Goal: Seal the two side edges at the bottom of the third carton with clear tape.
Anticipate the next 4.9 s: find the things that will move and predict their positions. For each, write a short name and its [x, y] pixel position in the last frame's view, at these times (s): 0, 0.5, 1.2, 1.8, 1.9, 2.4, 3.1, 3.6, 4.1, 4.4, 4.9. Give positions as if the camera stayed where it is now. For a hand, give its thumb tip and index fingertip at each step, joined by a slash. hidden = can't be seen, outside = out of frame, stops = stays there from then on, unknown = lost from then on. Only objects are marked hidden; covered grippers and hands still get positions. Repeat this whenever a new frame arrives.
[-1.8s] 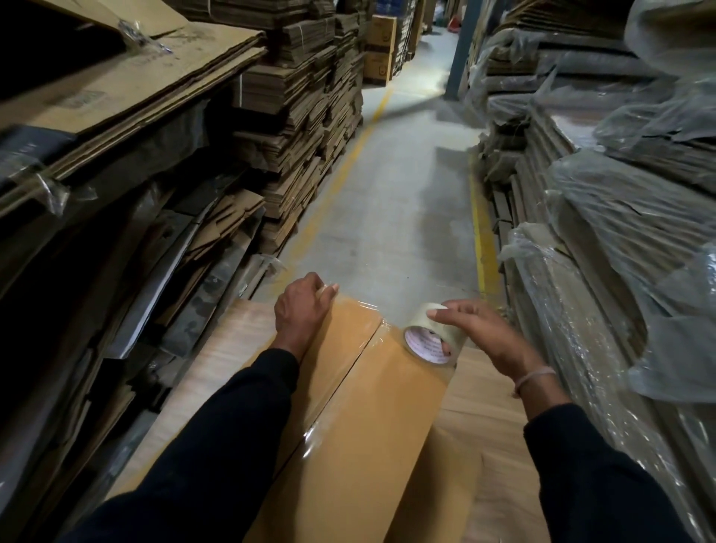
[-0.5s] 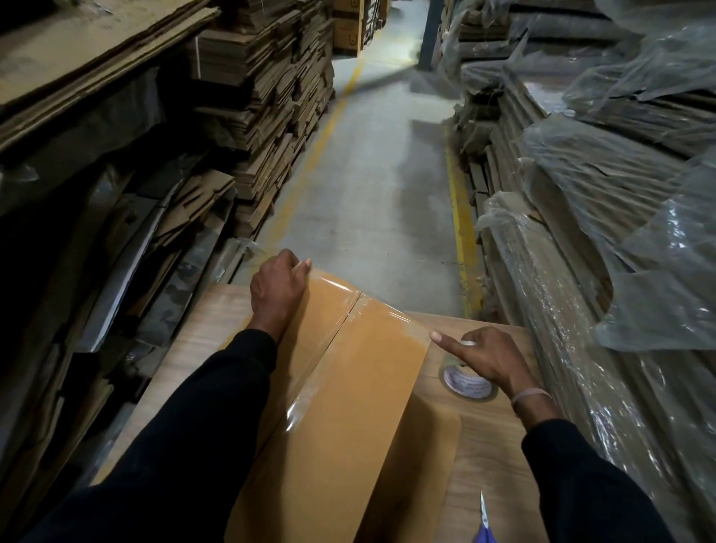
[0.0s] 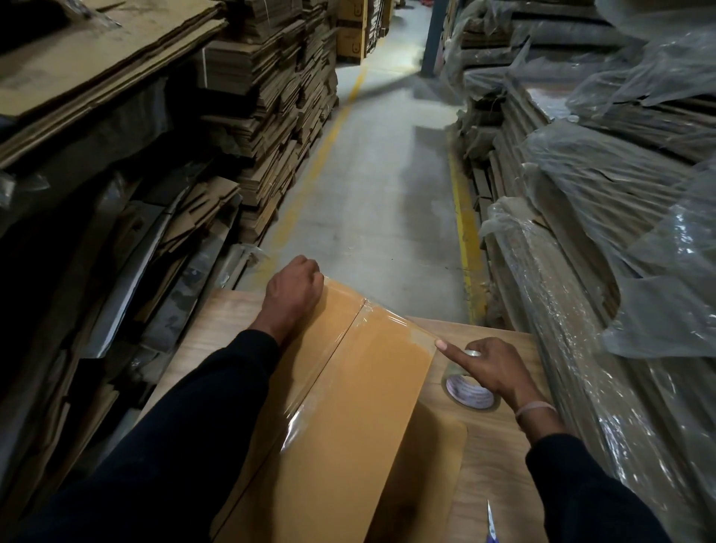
brown cardboard carton: [333, 423] [325, 420] [311, 419] [267, 387] [267, 389] [257, 389] [245, 386] [247, 403] stops
roll of clear tape: [471, 386] [469, 383] [467, 384] [461, 428] [455, 450] [428, 494] [438, 493] [443, 494] [443, 495] [445, 495] [437, 497]
left hand: [312, 268]/[313, 273] [359, 303]/[364, 295] [430, 389]/[424, 327] [422, 393]/[449, 362] [419, 411]/[456, 380] [413, 427]/[454, 407] [402, 425]/[451, 385] [462, 480]/[428, 447] [452, 476]/[447, 468] [452, 475]/[447, 468] [444, 477]/[447, 456]
right hand: [439, 343]/[483, 368] [439, 340]/[482, 365] [438, 336]/[478, 366] [455, 365]/[475, 416] [458, 388]/[469, 437] [452, 422]/[441, 484] [465, 478]/[447, 477] [456, 473]/[435, 475] [511, 536]/[509, 529] outside outside

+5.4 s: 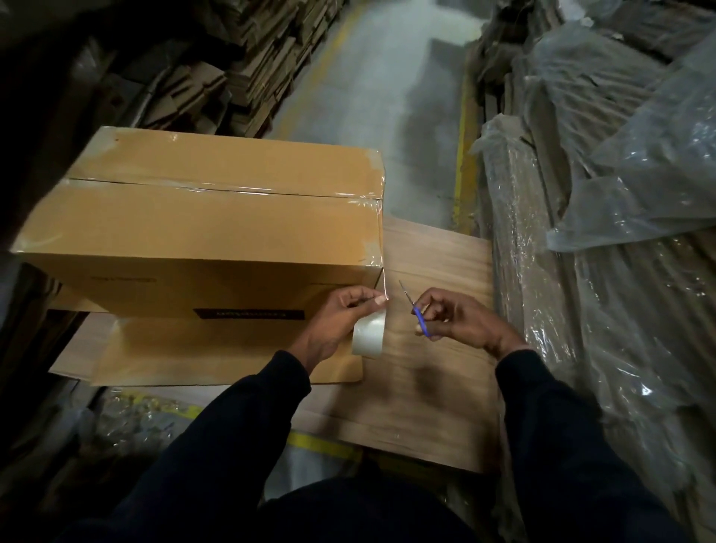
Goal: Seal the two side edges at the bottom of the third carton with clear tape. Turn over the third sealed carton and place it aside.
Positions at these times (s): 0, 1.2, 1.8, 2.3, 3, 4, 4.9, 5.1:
brown cardboard carton: [215, 249] [215, 249] [215, 249] [215, 249] [215, 249] [215, 249] [215, 249] [234, 249]
roll of clear tape: [369, 329] [340, 345] [320, 249] [328, 254] [334, 254] [427, 287] [446, 316] [442, 321]
blue-handled scissors: [417, 313] [391, 357] [391, 385] stops
left hand: [382, 301]/[386, 301] [346, 308]/[358, 315] [305, 202]/[316, 207] [314, 208]/[325, 212] [313, 206]/[326, 210] [430, 271]/[444, 251] [379, 274]/[393, 254] [386, 268]/[399, 248]
right hand: [423, 332]/[421, 317] [403, 366]/[399, 361] [376, 270]/[401, 280] [367, 311]/[368, 310] [357, 324]/[387, 299] [450, 282]/[461, 275] [438, 330]/[435, 327] [437, 336]/[437, 327]

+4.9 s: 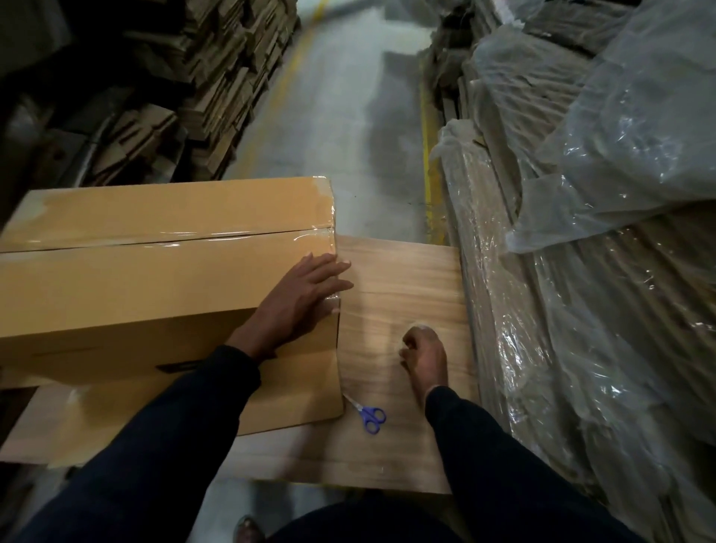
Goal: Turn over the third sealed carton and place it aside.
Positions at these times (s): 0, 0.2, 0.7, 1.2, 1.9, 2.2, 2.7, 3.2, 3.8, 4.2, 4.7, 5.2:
brown cardboard carton: [179, 300] [185, 297] [187, 293] [194, 320] [228, 291] [228, 290] [240, 297] [264, 298] [258, 130] [253, 181] [241, 161] [224, 137]
blue-handled scissors: [368, 415] [368, 415] [399, 403] [414, 381] [401, 396] [396, 403] stops
left hand: [334, 306]/[345, 284] [341, 299]/[351, 277] [348, 294]/[353, 279] [379, 284]/[382, 248] [217, 274]/[231, 248] [191, 249]/[200, 218] [219, 279]/[219, 237] [182, 229]/[157, 210] [121, 151]/[60, 106] [119, 193]/[52, 145] [17, 86]/outside outside/[8, 51]
right hand: [410, 350]/[406, 348] [409, 357]/[408, 348] [386, 433]/[405, 389] [391, 393]/[431, 376] [231, 271]/[273, 234] [222, 263]/[272, 235] [243, 265]/[295, 236] [239, 260]/[296, 255] [205, 154]/[287, 97] [208, 221]/[274, 188] [182, 155]/[270, 136] [182, 47]/[198, 81]

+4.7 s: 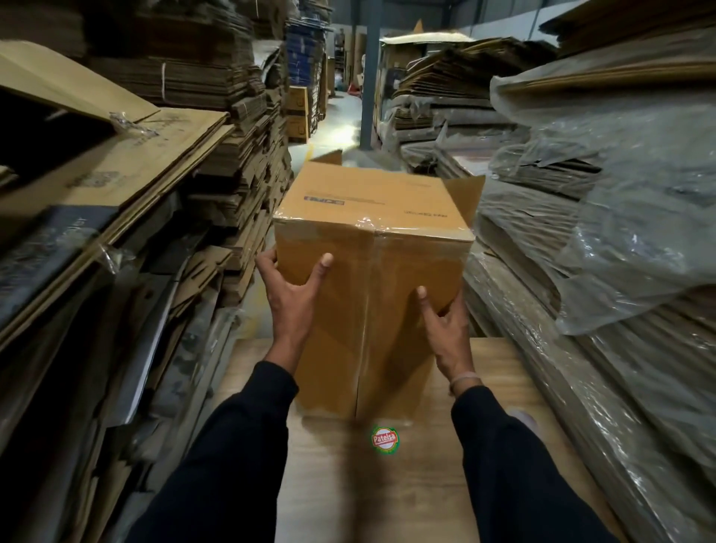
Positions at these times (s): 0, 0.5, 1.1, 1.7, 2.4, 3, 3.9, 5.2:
brown cardboard carton: [369, 286] [366, 271] [377, 291] [387, 361] [389, 369] [391, 372] [398, 440] [370, 430]
left hand: [329, 257]/[285, 250] [276, 193]/[297, 236] [337, 311]/[291, 286] [334, 404]/[320, 407] [361, 369]/[313, 342] [368, 382]/[322, 353] [398, 394]/[348, 348] [278, 375]/[289, 341]
right hand: [418, 288]/[445, 270] [468, 235]/[429, 245] [430, 329]/[448, 306] [431, 405]/[440, 393] [439, 422]/[450, 418] [427, 379]/[434, 361] [437, 468]/[449, 434] [405, 418]/[426, 368]

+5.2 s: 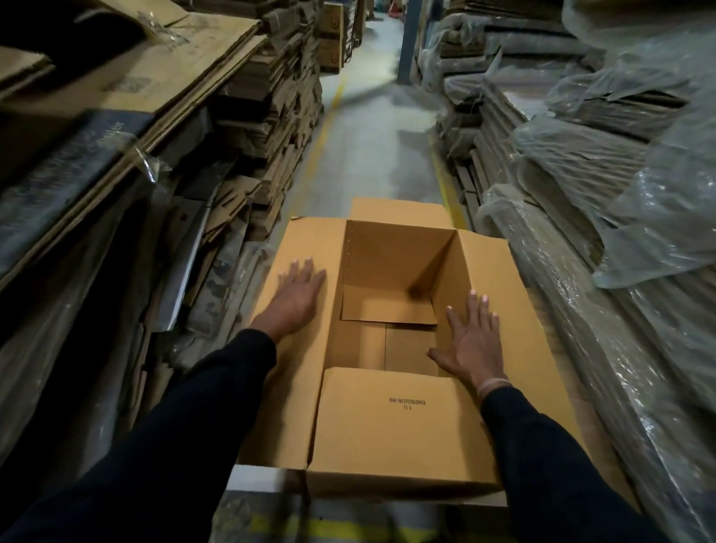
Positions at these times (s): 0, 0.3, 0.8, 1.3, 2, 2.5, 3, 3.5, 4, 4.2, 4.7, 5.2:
brown cardboard carton: [392, 353] [400, 347] [402, 338] [410, 331] [395, 344] [397, 353] [418, 354] [437, 359] [439, 365] [417, 362] [414, 349] [423, 328]
left hand: [308, 294]/[319, 264] [368, 275]/[351, 250] [369, 286]/[343, 248] [371, 287]/[337, 243] [361, 290]/[340, 253] [306, 287]/[270, 255] [422, 314]/[399, 264] [415, 336]/[406, 304] [427, 325]/[407, 300] [404, 317]/[392, 295] [409, 314]/[371, 282] [415, 292]/[365, 265]
right hand: [427, 346]/[452, 302] [429, 337]/[453, 290] [421, 247]/[457, 215] [479, 203]/[458, 217] [429, 272]/[433, 247] [430, 296]/[442, 267] [434, 311]/[444, 280] [503, 331]/[538, 305] [504, 277]/[526, 253] [442, 306]/[428, 292] [423, 336]/[426, 302] [436, 308]/[451, 273]

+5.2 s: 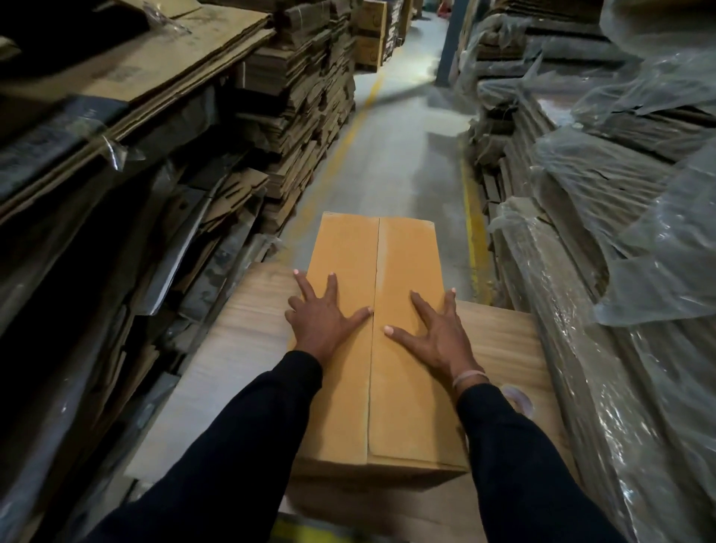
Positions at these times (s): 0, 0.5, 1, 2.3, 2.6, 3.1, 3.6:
brown cardboard carton: [375, 347] [370, 372] [274, 526] hidden hidden hidden hidden
left hand: [370, 308]/[326, 273] [348, 333]/[280, 313] [222, 492]/[103, 515] unknown
right hand: [387, 328]/[416, 291] [386, 338]/[393, 294] [284, 471]/[274, 389] unknown

